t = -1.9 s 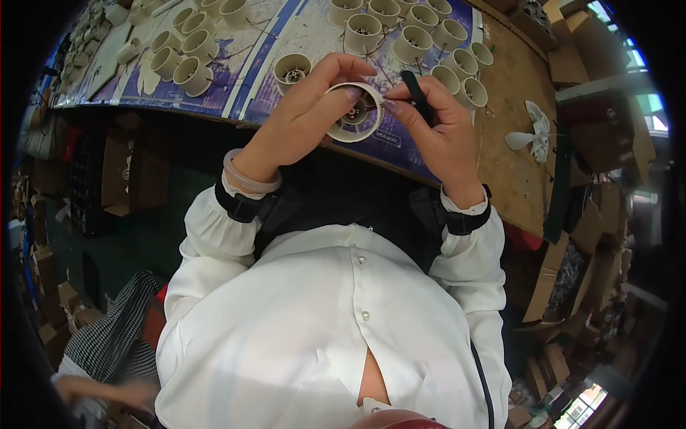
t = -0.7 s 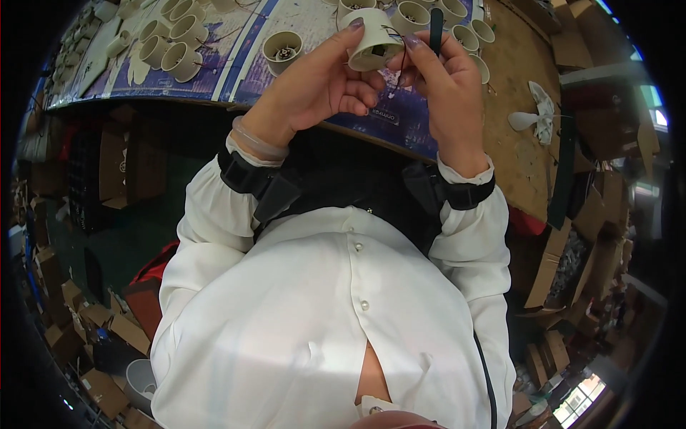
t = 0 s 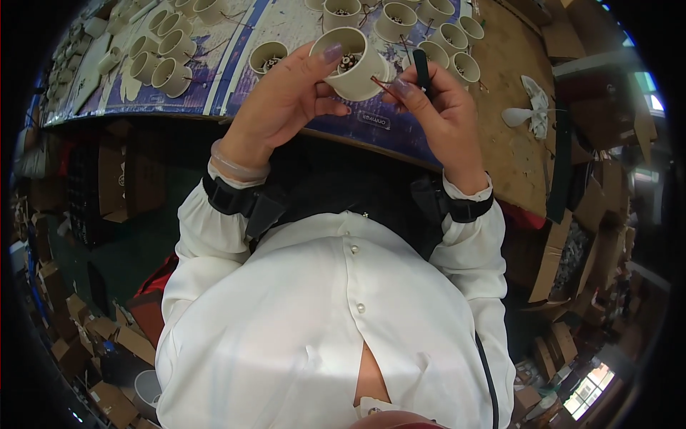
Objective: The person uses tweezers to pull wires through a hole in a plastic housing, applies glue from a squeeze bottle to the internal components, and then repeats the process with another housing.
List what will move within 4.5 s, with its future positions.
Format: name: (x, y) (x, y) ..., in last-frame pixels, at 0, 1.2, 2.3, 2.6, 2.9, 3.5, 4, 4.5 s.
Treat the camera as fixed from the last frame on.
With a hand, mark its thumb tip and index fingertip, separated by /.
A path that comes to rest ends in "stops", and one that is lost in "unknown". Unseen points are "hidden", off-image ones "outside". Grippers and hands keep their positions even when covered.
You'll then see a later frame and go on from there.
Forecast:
cream cylindrical plastic housing with wires: (348, 63) (363, 82) (352, 71) (353, 71) (350, 71) (345, 65) (323, 48) (339, 77)
black tweezers: (422, 72) (418, 94) (416, 91) (405, 91) (402, 92) (391, 102) (425, 91) (425, 93)
left hand: (327, 47)/(359, 49) (355, 81)/(357, 49) (360, 84)/(355, 50) (361, 85)/(354, 51) (359, 85)/(350, 45) (353, 59)/(359, 46) (353, 77)/(335, 34) (358, 100)/(343, 47)
right hand: (402, 85)/(399, 79) (398, 92)/(400, 87) (391, 97)/(393, 88) (390, 95)/(396, 85) (385, 98)/(390, 90) (381, 100)/(383, 89) (406, 101)/(404, 93) (420, 106)/(416, 94)

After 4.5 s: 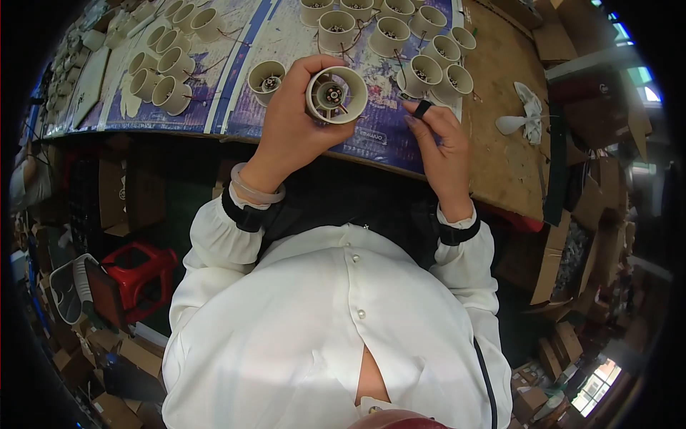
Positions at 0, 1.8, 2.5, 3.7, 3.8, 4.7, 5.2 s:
cream cylindrical plastic housing with wires: (337, 95) hidden (357, 116) (356, 111) (357, 110) (365, 108) (361, 129)
black tweezers: (420, 107) (433, 100) (438, 112) (450, 109) (452, 109) (466, 106) (441, 109)
right hand: (416, 119)/(411, 108) (397, 106)/(404, 95) (408, 112)/(411, 106) (423, 114)/(431, 103) (430, 112)/(437, 102) (444, 107)/(450, 95) (409, 114)/(417, 104)

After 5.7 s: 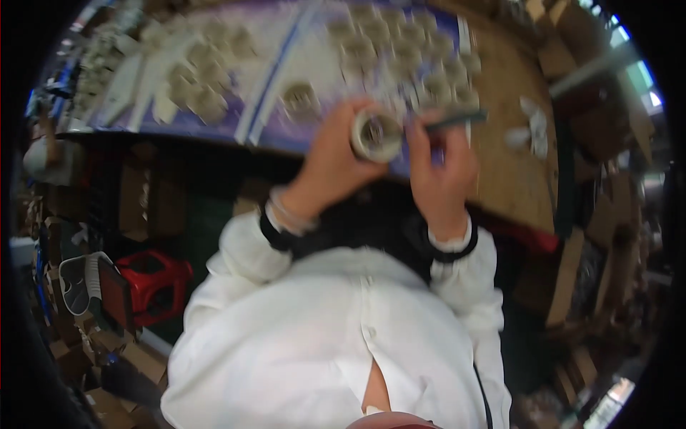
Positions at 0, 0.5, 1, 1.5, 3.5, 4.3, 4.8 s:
black tweezers: (450, 121) (436, 134) (462, 124) (439, 141) (436, 144) stops
right hand: (415, 128)/(421, 121) (413, 137)/(419, 135) (416, 131)/(424, 121) (401, 148)/(411, 135) (395, 146)/(404, 138) stops

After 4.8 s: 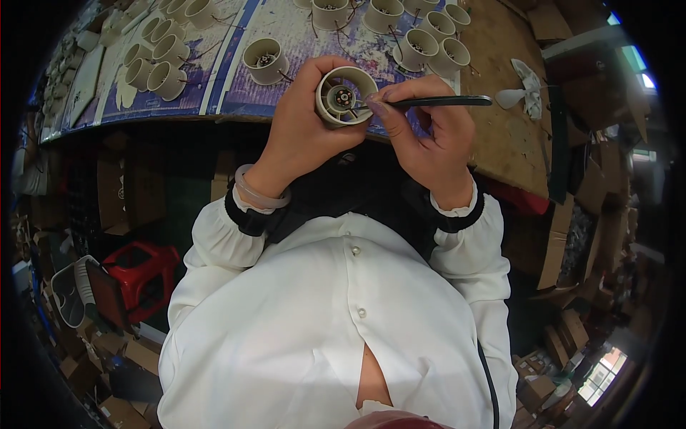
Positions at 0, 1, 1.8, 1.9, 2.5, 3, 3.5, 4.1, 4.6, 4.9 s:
cream cylindrical plastic housing with wires: (347, 96) (347, 101) (346, 93) (347, 94) (344, 100) (320, 86) (289, 77) stops
cream cylindrical plastic housing with wires: (330, 13) (330, 13) (330, 13) (330, 13) (330, 13) (323, 10) outside (345, 62) (360, 62) (361, 88)
black tweezers: (427, 102) (422, 99) (420, 96) (418, 95) (454, 80) outside outside (524, 106) (443, 83) (451, 81)
right hand: (380, 104)/(390, 95) (371, 106)/(384, 95) (370, 102)/(380, 92) (370, 101)/(381, 91) (404, 85)/(414, 76) (326, 11)/(341, 14) (389, 12)/(384, 0) (503, 99)/(489, 84) (399, 99)/(402, 80) (403, 92)/(404, 82)

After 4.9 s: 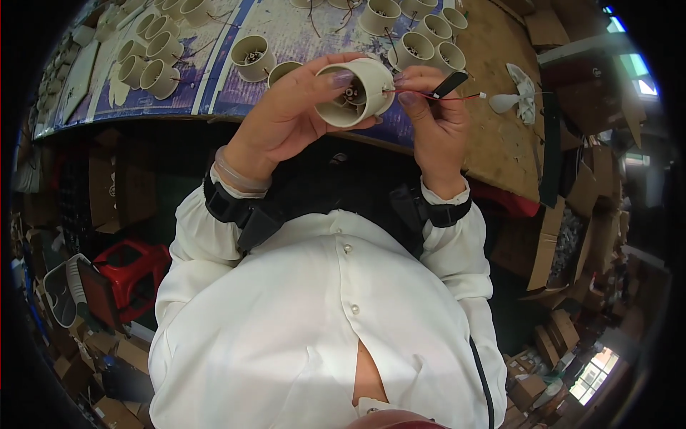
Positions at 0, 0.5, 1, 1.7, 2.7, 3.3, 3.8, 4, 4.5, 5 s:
cream cylindrical plastic housing with wires: (355, 92) (348, 97) (343, 94) (347, 102) (331, 74) (325, 78) (353, 97) (353, 101) (354, 103) (360, 104)
black tweezers: (446, 87) (440, 80) (435, 73) (431, 91) (437, 76) (458, 106) (439, 112) (427, 105) (425, 107) (440, 100)
left hand: (331, 63)/(366, 57) (329, 85)/(359, 81) (341, 86)/(367, 70) (344, 97)/(369, 72) (365, 109)/(349, 45) (359, 103)/(348, 47) (370, 124)/(369, 73) (367, 127)/(371, 76) (365, 129)/(372, 80) (371, 130)/(377, 81)
right hand: (397, 97)/(398, 87) (399, 88)/(396, 81) (391, 85)/(389, 78) (392, 98)/(394, 96) (404, 82)/(399, 78) (447, 117)/(440, 103) (414, 109)/(415, 98) (398, 104)/(401, 95) (392, 106)/(395, 97) (397, 103)/(405, 91)

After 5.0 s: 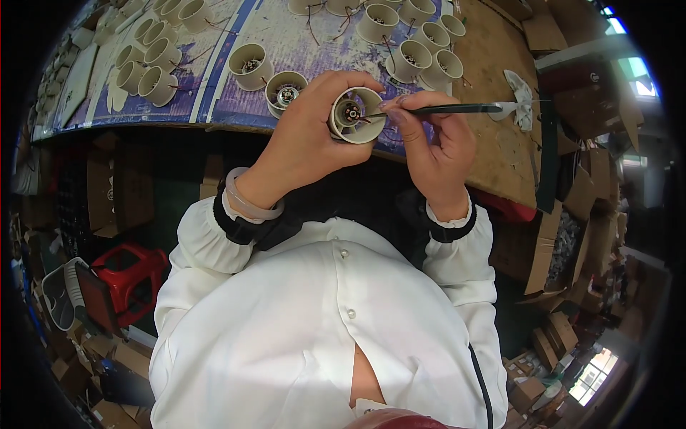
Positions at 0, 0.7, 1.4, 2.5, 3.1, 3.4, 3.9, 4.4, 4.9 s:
cream cylindrical plastic housing with wires: (357, 115) (335, 99) (331, 97) (346, 110) (349, 115) (349, 117) (351, 121) (351, 116) (355, 116)
black tweezers: (437, 109) (402, 105) (391, 132) (465, 105) (427, 128) (427, 126) (426, 114) (433, 105) (423, 98)
left hand: (368, 139)/(375, 90) (350, 107)/(353, 73) (331, 79)/(351, 67) (356, 128)/(354, 83) (361, 136)/(362, 88) (362, 139)/(363, 89) (364, 141)/(367, 95) stops
right hand: (394, 112)/(403, 100) (388, 122)/(393, 105) (367, 145)/(383, 130) (457, 114)/(433, 97) (400, 124)/(401, 114) (396, 123)/(400, 114) (392, 114)/(396, 106) (406, 107)/(411, 98) (392, 108)/(401, 95)

